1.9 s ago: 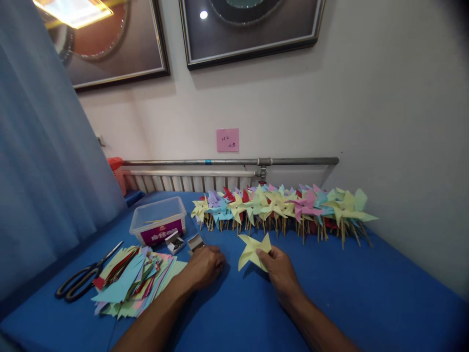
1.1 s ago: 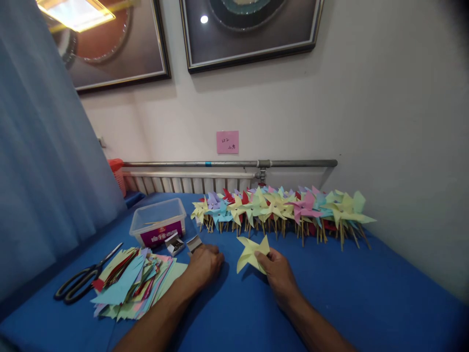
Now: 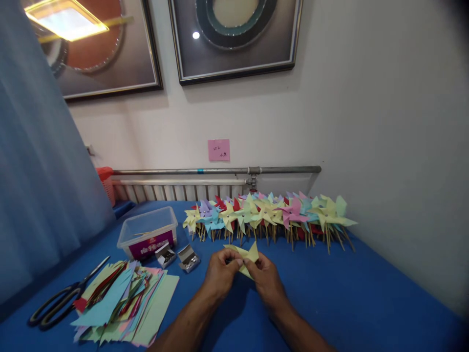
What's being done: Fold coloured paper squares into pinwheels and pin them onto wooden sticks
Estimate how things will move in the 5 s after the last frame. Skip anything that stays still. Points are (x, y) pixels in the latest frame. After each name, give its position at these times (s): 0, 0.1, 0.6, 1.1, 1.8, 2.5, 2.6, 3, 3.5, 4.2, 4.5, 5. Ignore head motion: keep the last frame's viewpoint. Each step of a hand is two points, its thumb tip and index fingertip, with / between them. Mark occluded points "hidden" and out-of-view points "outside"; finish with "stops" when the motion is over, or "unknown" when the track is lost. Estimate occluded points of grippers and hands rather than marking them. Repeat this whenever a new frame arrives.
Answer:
yellow paper pinwheel: (245, 259) (245, 259) (244, 260) (244, 259) (244, 260) (243, 260) (244, 260) (243, 260) (240, 263) stops
left hand: (245, 259)/(241, 263) (244, 259)/(241, 263) (241, 259)/(240, 264) (239, 261)/(240, 264) (238, 261)/(240, 263) (236, 261)/(236, 259) (237, 260)/(237, 257) (240, 252)/(237, 256) (242, 258)/(240, 258) (184, 217)/(185, 217) unknown
right hand: (242, 255)/(242, 255) (242, 255)/(242, 256) (240, 256)/(241, 257) (242, 258)/(243, 258) (240, 258)/(242, 260) (239, 259)/(239, 255) (240, 259)/(240, 254) (243, 257)/(242, 253) (239, 259)/(243, 257) (240, 261)/(239, 257) (237, 264)/(236, 259) (240, 261)/(239, 257)

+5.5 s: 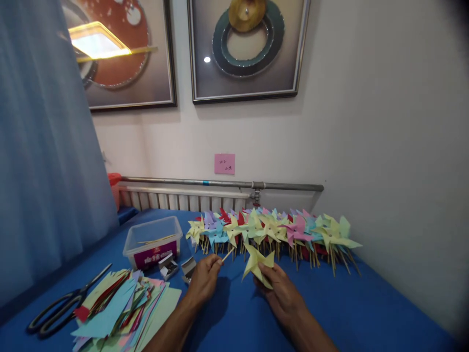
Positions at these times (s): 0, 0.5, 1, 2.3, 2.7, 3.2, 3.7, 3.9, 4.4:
yellow paper pinwheel: (257, 263) (256, 266) (250, 271) stops
wooden stick: (226, 257) (233, 263) (237, 279) hidden hidden hidden hidden hidden hidden
left hand: (222, 260)/(222, 269) (227, 269)/(227, 276) (234, 279)/(236, 287) (234, 283)/(237, 290) stops

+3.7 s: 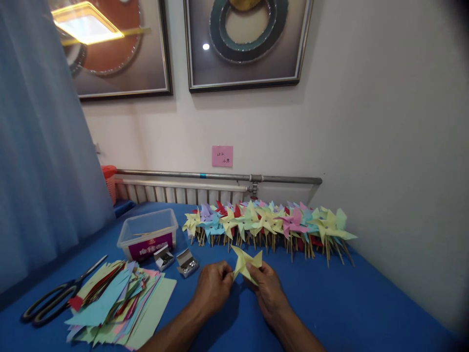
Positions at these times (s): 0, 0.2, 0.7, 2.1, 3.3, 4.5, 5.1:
yellow paper pinwheel: (246, 263) (246, 263) (246, 263) (247, 261) (255, 256) (239, 242) (245, 245)
wooden stick: hidden hidden hidden hidden (242, 278) (231, 262) (240, 264)
left hand: (229, 274)/(232, 280) (229, 272)/(232, 279) (229, 274)/(231, 280) (229, 277)/(234, 283) (233, 287)/(237, 290) (223, 274)/(227, 277) (233, 278)/(234, 284)
right hand: (245, 261)/(246, 259) (244, 261)/(245, 259) (244, 261)/(245, 258) (247, 260)/(250, 259) (255, 253)/(258, 251) (231, 276)/(238, 292) (238, 272)/(239, 282)

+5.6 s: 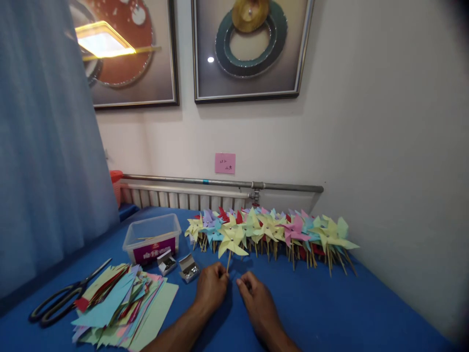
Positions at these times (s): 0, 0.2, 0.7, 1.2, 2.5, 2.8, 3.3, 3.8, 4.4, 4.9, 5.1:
yellow paper pinwheel: (232, 241) (228, 232) (225, 226) stops
wooden stick: (229, 262) (223, 252) (221, 246) stops
yellow slit paper square: hidden hidden hidden hidden (108, 275) (106, 264) (215, 262) (240, 274) (246, 274) stops
left hand: (225, 273)/(226, 278) (220, 261)/(222, 264) (218, 253)/(220, 255) (220, 253)/(220, 255) (106, 277)/(107, 281) (90, 266)/(92, 270) (205, 245)/(203, 251) (230, 256)/(228, 264) (231, 268)/(236, 267) (239, 267)/(233, 269) (238, 266)/(232, 268)
right hand: (239, 277)/(239, 288) (238, 277)/(239, 288) (237, 279)/(239, 290) (236, 279)/(239, 290) (239, 275)/(244, 289) (238, 274)/(244, 289) (240, 267)/(236, 276) (246, 264)/(241, 263) (247, 264)/(247, 270) (250, 263)/(241, 261) (249, 264)/(242, 259)

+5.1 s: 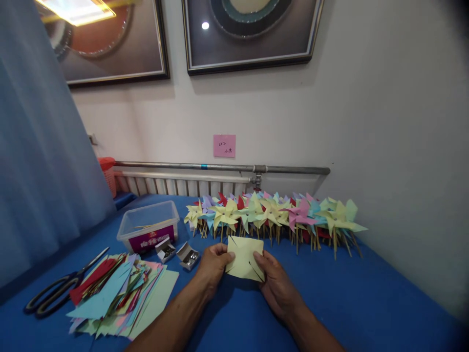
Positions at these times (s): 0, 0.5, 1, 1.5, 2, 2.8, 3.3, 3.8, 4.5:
yellow slit paper square: (245, 258) (245, 262) (247, 265) (247, 264) (249, 266) (248, 268) (246, 262) stops
left hand: (240, 253)/(234, 254) (236, 252)/(230, 254) (235, 256)/(233, 258) (235, 256)/(233, 257) (232, 257)/(240, 261) (234, 258)/(237, 266) (244, 258)/(237, 263) (242, 256)/(237, 261) (240, 255)/(234, 260)
right hand: (252, 251)/(244, 245) (246, 255)/(241, 252) (244, 254)/(241, 254) (243, 256)/(243, 255) (246, 254)/(243, 257) (243, 256)/(242, 259) (245, 257)/(246, 263) (243, 257)/(241, 255) (241, 260)/(239, 252)

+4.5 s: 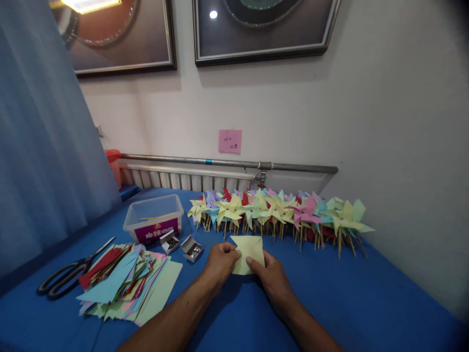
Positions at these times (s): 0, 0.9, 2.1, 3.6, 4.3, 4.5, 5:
yellow slit paper square: (247, 254) (247, 255) (248, 259) (248, 265) stops
right hand: (245, 255)/(243, 247) (245, 252)/(242, 247) (251, 247)/(256, 252) (252, 251)/(244, 246) (251, 251)/(245, 246) (252, 252)/(244, 246) (252, 250)/(248, 244)

